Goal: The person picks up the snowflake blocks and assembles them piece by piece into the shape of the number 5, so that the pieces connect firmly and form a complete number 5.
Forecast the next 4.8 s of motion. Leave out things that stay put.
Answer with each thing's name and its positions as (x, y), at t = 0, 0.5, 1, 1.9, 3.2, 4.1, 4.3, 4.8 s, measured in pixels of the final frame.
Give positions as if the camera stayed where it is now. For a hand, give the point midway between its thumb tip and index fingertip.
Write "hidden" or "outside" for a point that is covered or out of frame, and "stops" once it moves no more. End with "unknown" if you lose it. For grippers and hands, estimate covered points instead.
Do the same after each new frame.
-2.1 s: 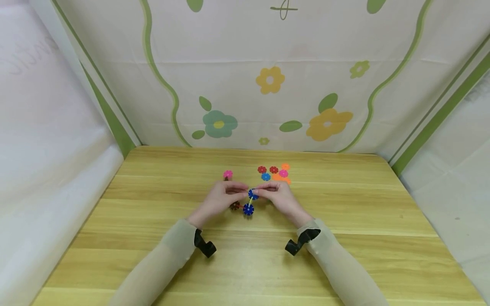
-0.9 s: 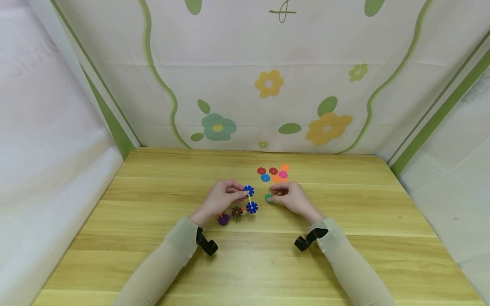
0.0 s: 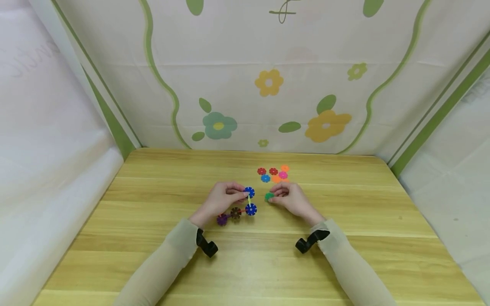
green snowflake block: (269, 197) (265, 190) (260, 191) (258, 192) (257, 189) stops
right hand: (270, 198) (269, 192) (262, 193) (261, 194) (260, 190) (274, 172) (280, 172) (285, 181)

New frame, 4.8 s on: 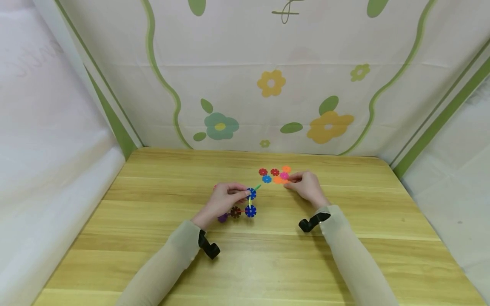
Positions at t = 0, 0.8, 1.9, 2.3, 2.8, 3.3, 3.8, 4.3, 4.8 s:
green snowflake block: (258, 188) (259, 188) (259, 190) (260, 190) (259, 189) (258, 186) (254, 190) (247, 190) (247, 190)
orange snowflake block: (285, 181) (271, 182) (268, 185) (266, 185) (266, 185) (263, 181) (258, 182) (250, 182) (251, 181)
left hand: (248, 194) (249, 194) (251, 195) (251, 196) (251, 194) (251, 194) (251, 185) (248, 182) (248, 181)
right hand: (287, 182) (272, 178) (268, 181) (266, 182) (265, 183) (266, 178) (261, 180) (267, 170) (267, 175)

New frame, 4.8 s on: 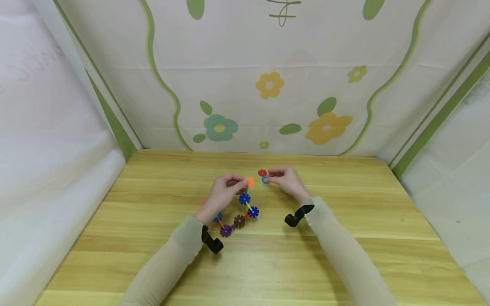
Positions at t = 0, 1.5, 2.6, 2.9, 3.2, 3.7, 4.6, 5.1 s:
right hand: (267, 176) (265, 178) (261, 182) (260, 184) (258, 185) (261, 181) (281, 179) (279, 182)

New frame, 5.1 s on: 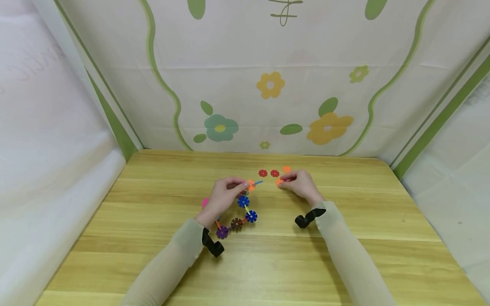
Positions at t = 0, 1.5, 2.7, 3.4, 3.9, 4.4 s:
multicolored snowflake block chain: (251, 217) (251, 217) (249, 215) (248, 215) (257, 215) (265, 215)
orange snowflake block: (279, 182) (267, 180) (265, 178) (266, 178) (266, 173) (259, 176)
right hand: (280, 183) (269, 177) (268, 175) (267, 174) (269, 173) (262, 175)

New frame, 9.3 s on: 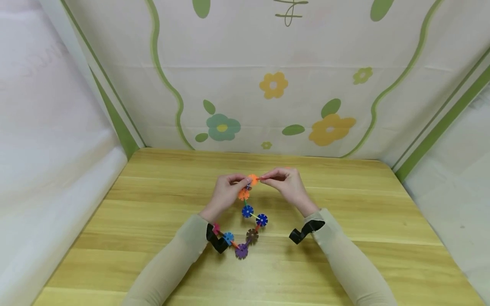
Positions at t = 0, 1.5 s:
right hand: (262, 179) (290, 177)

